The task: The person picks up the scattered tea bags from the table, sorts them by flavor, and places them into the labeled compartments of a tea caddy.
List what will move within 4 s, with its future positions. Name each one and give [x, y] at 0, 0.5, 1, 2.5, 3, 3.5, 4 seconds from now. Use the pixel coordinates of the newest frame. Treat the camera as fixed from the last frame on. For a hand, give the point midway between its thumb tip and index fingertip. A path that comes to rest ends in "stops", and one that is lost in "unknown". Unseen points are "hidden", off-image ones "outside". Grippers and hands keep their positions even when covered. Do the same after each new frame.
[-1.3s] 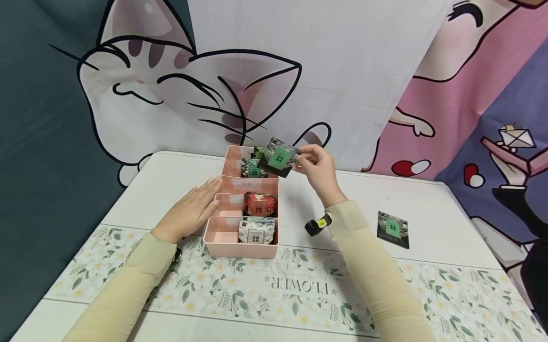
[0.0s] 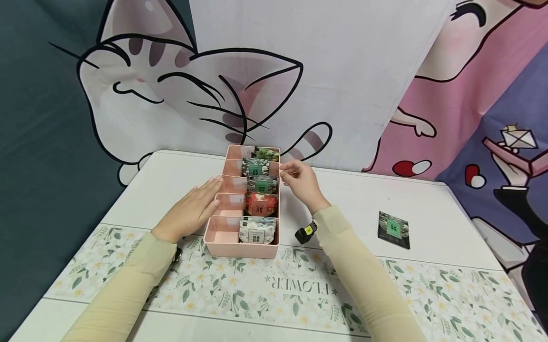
right hand: [280, 171] [295, 172] [325, 180] [402, 218] [400, 229] stops

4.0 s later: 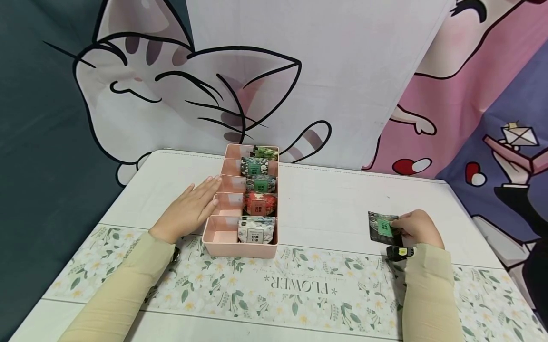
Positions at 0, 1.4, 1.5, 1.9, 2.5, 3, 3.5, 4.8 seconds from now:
dark green tea bag packet: [384, 228] [348, 208] [346, 207] [335, 202] [318, 188] [307, 176] [295, 166] [262, 175]
right hand: [400, 228] [362, 202] [359, 201] [350, 197] [333, 184] [323, 171] [312, 162] [277, 170]

